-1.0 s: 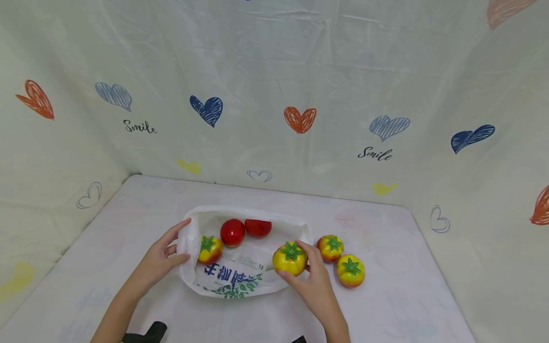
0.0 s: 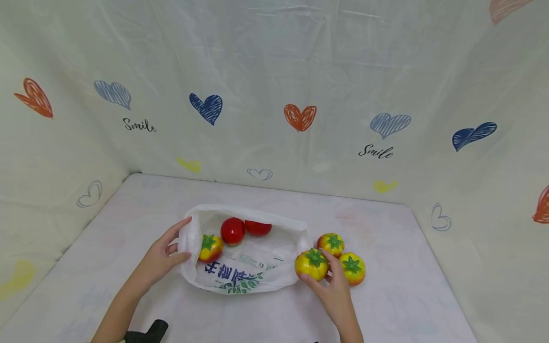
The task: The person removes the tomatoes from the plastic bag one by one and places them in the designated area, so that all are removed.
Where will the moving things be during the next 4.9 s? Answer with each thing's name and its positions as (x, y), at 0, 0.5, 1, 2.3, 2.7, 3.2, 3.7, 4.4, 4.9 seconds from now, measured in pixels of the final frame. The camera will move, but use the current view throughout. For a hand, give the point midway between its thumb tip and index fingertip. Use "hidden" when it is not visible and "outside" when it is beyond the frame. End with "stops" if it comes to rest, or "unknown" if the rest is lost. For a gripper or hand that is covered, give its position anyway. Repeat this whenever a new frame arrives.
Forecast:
yellow-red tomato with green top: (311, 265) (317, 268) (321, 269) (319, 272) (319, 272) (321, 272) stops
right hand: (309, 263) (316, 266) (320, 267) (317, 272) (319, 272) (320, 272) (322, 273) (328, 273) (317, 269)

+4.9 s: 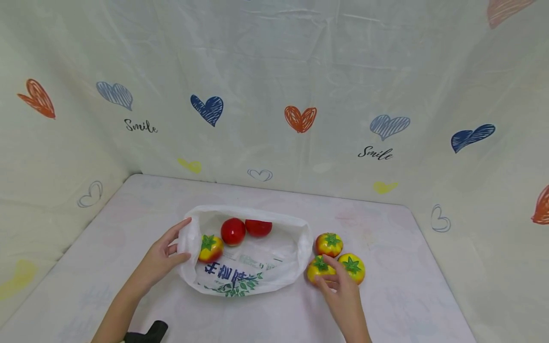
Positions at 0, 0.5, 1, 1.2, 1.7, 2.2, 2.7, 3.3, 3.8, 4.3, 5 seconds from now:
right hand: (316, 269) (300, 259) (284, 247) (279, 244) (268, 238) (263, 233) (262, 226) (259, 222) (257, 225) (256, 220) (250, 231)

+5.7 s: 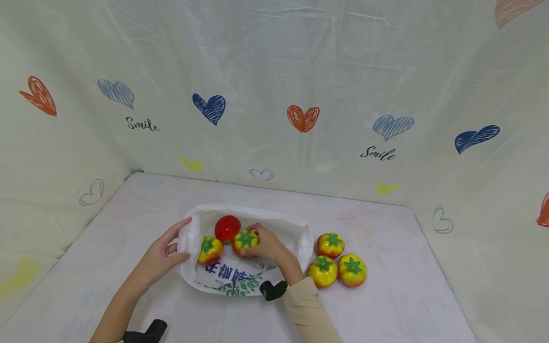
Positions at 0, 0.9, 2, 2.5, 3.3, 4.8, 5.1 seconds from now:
yellow-red tomato with green top: (246, 243) (244, 249) (251, 250) (265, 240) (270, 220) (302, 253) (315, 261)
right hand: (240, 242) (237, 252) (246, 253) (260, 240) (266, 220) (299, 253) (312, 260)

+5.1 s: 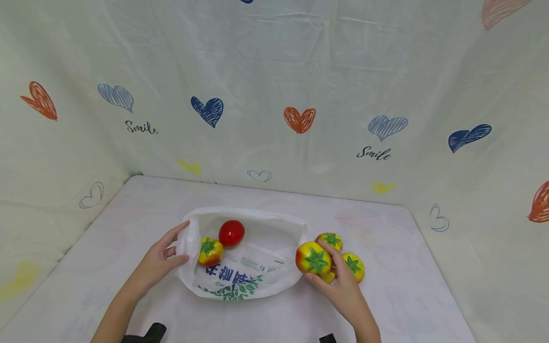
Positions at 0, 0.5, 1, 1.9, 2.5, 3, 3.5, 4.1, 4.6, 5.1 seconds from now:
yellow-red tomato with green top: (313, 259) (331, 270) (346, 279) (348, 290) (344, 296) stops
right hand: (310, 259) (329, 269) (343, 276) (345, 289) (341, 296) (341, 298) (342, 297) (356, 288) (328, 288) (297, 288)

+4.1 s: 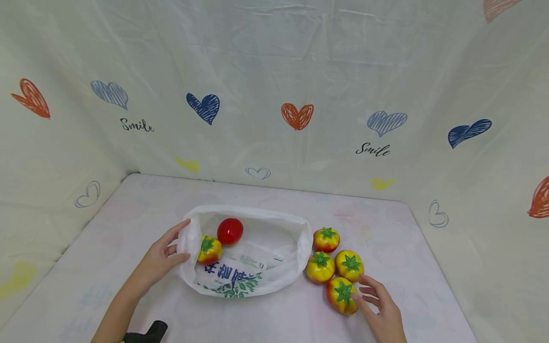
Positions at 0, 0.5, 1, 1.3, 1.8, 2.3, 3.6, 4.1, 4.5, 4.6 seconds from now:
right hand: (354, 284) (327, 286) (296, 286) (279, 286) (248, 281) (221, 274) (205, 256) (201, 258) stops

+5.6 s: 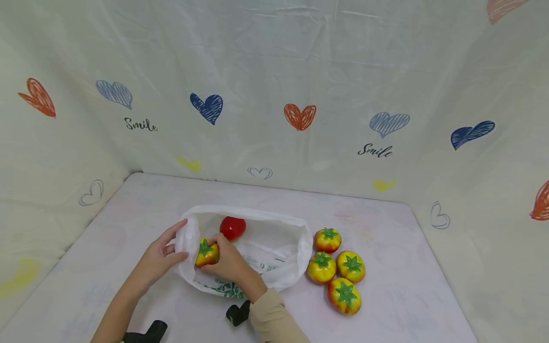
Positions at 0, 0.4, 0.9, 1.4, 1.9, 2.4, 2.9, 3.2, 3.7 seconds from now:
yellow-red tomato with green top: (207, 253) (208, 254) (209, 259) (221, 260) (245, 258) (264, 262) (277, 264) (285, 265) (299, 263)
right hand: (201, 260) (202, 262) (205, 267) (215, 267) (242, 268) (262, 271) (276, 273) (283, 274) (298, 273)

